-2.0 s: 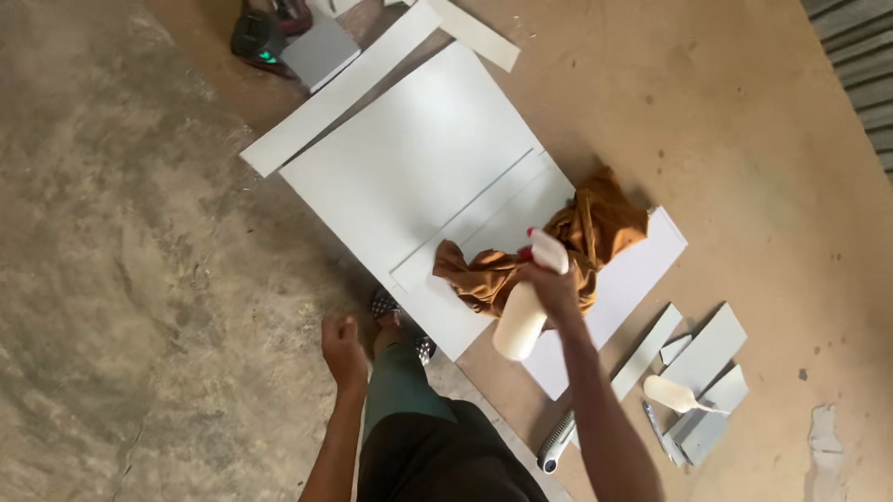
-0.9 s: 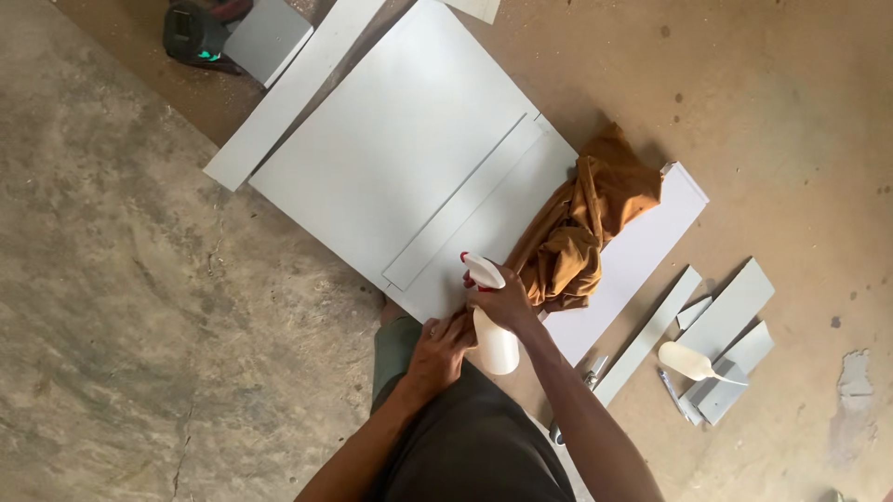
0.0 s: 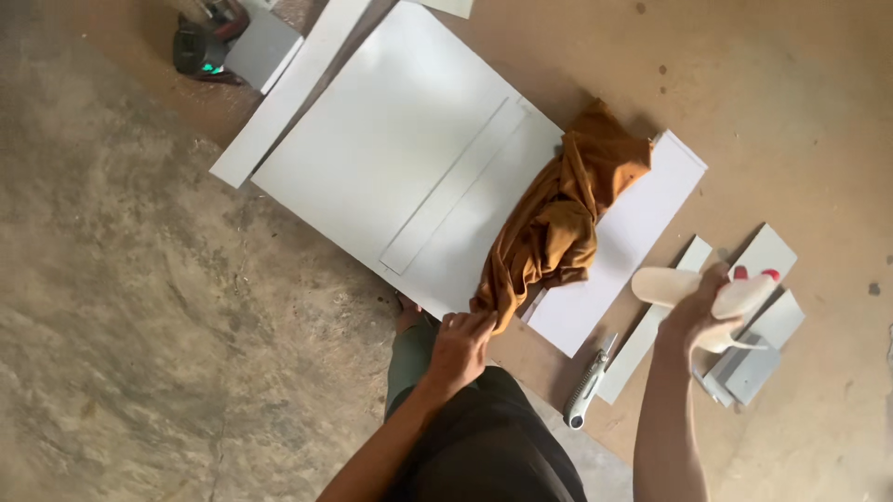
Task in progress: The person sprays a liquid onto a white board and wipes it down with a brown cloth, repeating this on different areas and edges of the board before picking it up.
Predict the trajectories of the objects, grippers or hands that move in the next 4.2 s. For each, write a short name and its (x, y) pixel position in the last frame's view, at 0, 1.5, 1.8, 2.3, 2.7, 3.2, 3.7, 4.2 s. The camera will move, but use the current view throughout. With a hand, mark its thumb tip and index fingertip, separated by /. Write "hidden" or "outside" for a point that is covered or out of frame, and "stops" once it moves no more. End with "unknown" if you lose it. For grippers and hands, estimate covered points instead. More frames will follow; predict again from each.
white spray bottle with red trigger: (698, 290) (675, 284) stops
brown cloth: (565, 216) (550, 207) (540, 204) (545, 207) (540, 205) (544, 207) stops
left hand: (483, 336)/(495, 313) (412, 239)/(407, 164) (404, 249)/(407, 167) (402, 247)/(405, 164) stops
right hand: (720, 268)/(737, 268) (467, 237)/(468, 228) (445, 243)/(448, 240) (443, 244)/(449, 246) (434, 255)/(440, 258) (458, 227)/(463, 230) (432, 257)/(437, 257) (453, 228)/(459, 231)

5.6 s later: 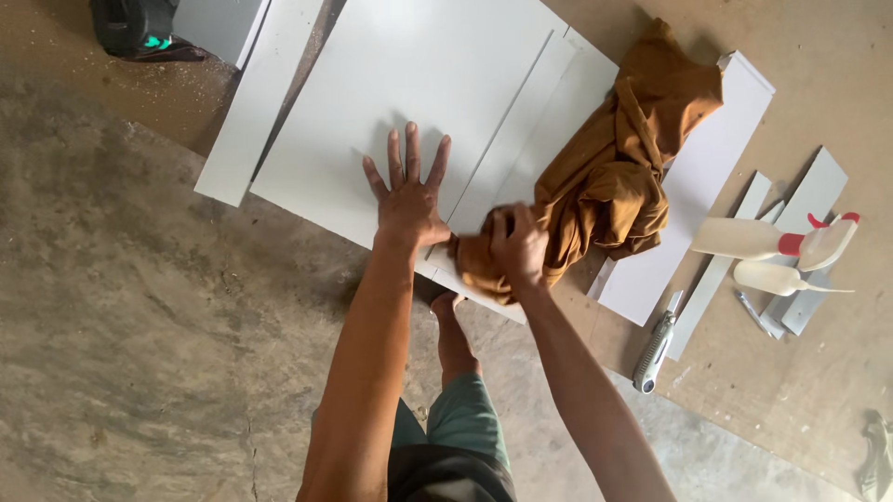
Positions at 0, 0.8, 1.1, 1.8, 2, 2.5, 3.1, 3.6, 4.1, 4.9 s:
brown cloth: (617, 167) (615, 168) (618, 172) (610, 181) (621, 175) (604, 195) (621, 177) (602, 156) (608, 157) (605, 149)
left hand: (428, 229)/(444, 137) (428, 227)/(445, 136) (431, 229)/(447, 138) (444, 237)/(445, 139) (450, 243)/(446, 140) (451, 249)/(443, 145) (502, 158)/(516, 116) stops
right hand: (494, 212)/(502, 217) (489, 217)/(493, 212) (490, 224)/(495, 225) (478, 270)/(483, 264) (545, 256)/(550, 251) (702, 284)/(739, 291) (550, 249)/(555, 250) (578, 56)/(589, 59) (574, 100)/(564, 74) (579, 55)/(575, 51)

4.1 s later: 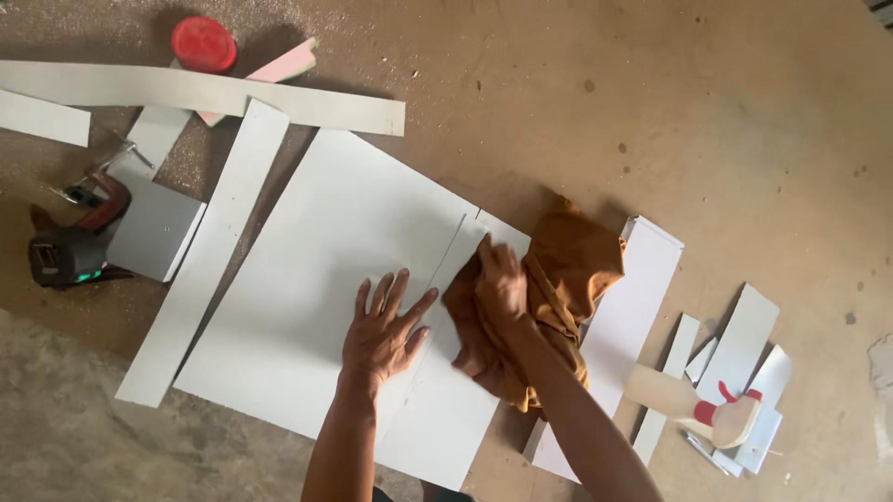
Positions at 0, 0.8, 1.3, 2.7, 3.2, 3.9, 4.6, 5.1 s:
brown cloth: (537, 304) (534, 295) (533, 299) (532, 295) (534, 294) (545, 332) (544, 321) (549, 311)
left hand: (425, 327)/(437, 291) (425, 326)/(435, 289) (427, 328)/(435, 292) (426, 328)/(434, 291) (426, 326)/(432, 291) (425, 329)/(437, 294) (394, 393)/(411, 357) (393, 392)/(413, 355)
right hand: (495, 261)/(482, 241) (494, 224)/(489, 222) (486, 223)/(477, 221) (466, 207)/(461, 210) (492, 218)/(486, 219) (442, 433)/(437, 426) (426, 372)/(428, 368) (432, 364)/(431, 355)

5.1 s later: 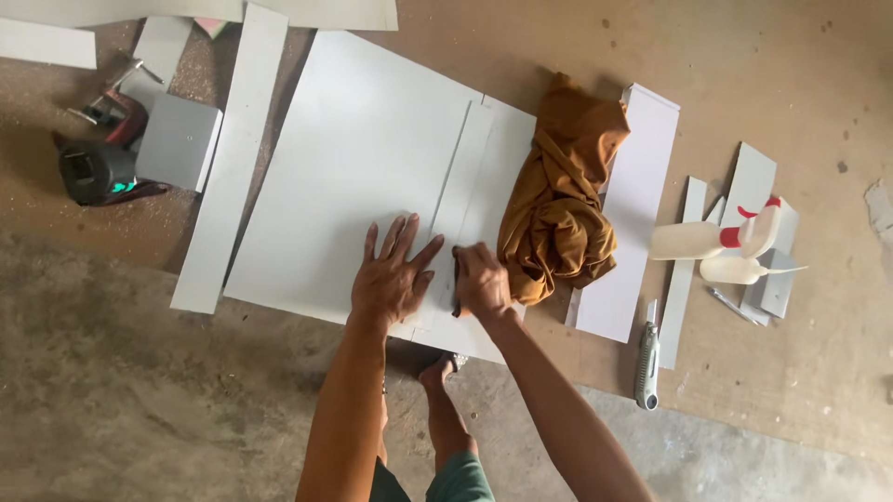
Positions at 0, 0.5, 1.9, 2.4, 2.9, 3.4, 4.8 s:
white spray bottle with red trigger: (714, 238) (714, 238) (714, 238) (711, 239) (694, 343) (480, 384) (722, 302)
brown cloth: (561, 195) (560, 201) (563, 207) (560, 215) stops
left hand: (430, 274)/(442, 238) (429, 274)/(441, 240) (430, 277)/(443, 242) (433, 273)/(441, 233) (433, 283)/(440, 233) (434, 300)/(442, 233) (434, 304)/(441, 229)
right hand: (459, 258)/(456, 251) (457, 257)/(458, 255) (449, 323)/(453, 324) (671, 235)/(748, 239) (668, 299)/(691, 292) (462, 357)/(470, 343) (757, 278)/(771, 288)

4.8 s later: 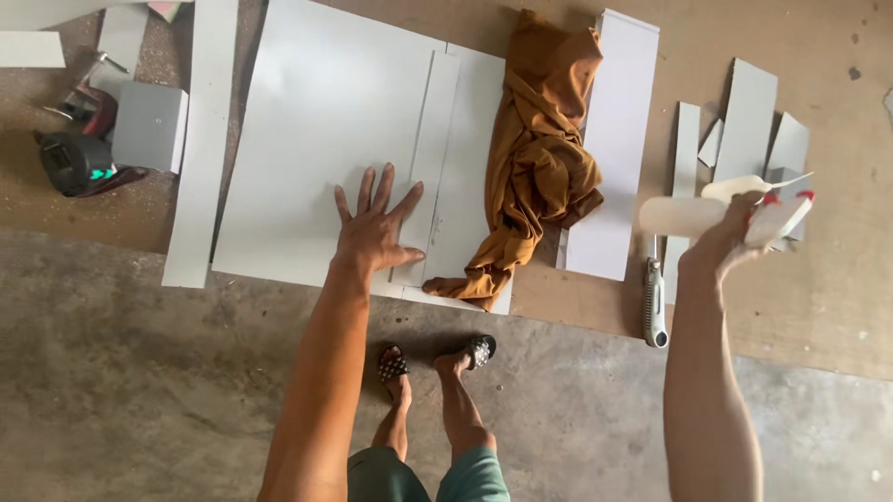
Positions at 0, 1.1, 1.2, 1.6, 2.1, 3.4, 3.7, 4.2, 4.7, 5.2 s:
white spray bottle with red trigger: (719, 219) (702, 179) stops
right hand: (753, 188)/(773, 199) (458, 245)/(462, 233) (458, 215)/(462, 210) (442, 222)/(441, 216) (444, 221)/(447, 218) (445, 234)/(447, 230) (452, 257)/(438, 239) (439, 256)/(443, 238) (447, 224)/(450, 222) (441, 253)/(440, 250)

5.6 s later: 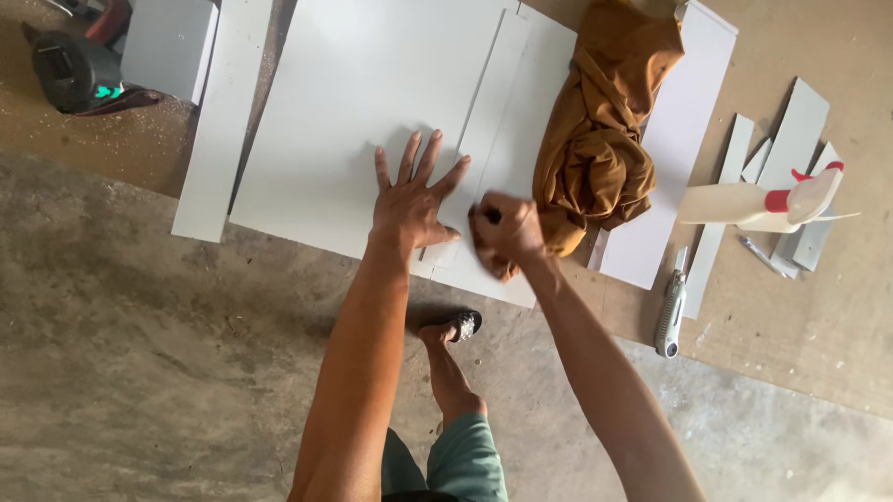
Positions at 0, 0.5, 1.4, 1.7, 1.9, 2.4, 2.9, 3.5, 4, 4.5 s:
left hand: (457, 236)/(468, 159) (456, 237)/(465, 158) (448, 235)/(465, 160) (445, 237)/(466, 159) (449, 235)/(465, 157) (448, 231)/(464, 157) (434, 291)/(414, 289) (445, 244)/(420, 270) stops
right hand: (478, 219)/(479, 213) (474, 231)/(474, 227) (469, 250)/(476, 238) (468, 220)/(470, 219) (471, 216)/(472, 214) (467, 239)/(469, 234) (472, 230)/(473, 223) (464, 230)/(463, 224) (483, 189)/(485, 186) (476, 151)/(486, 150)

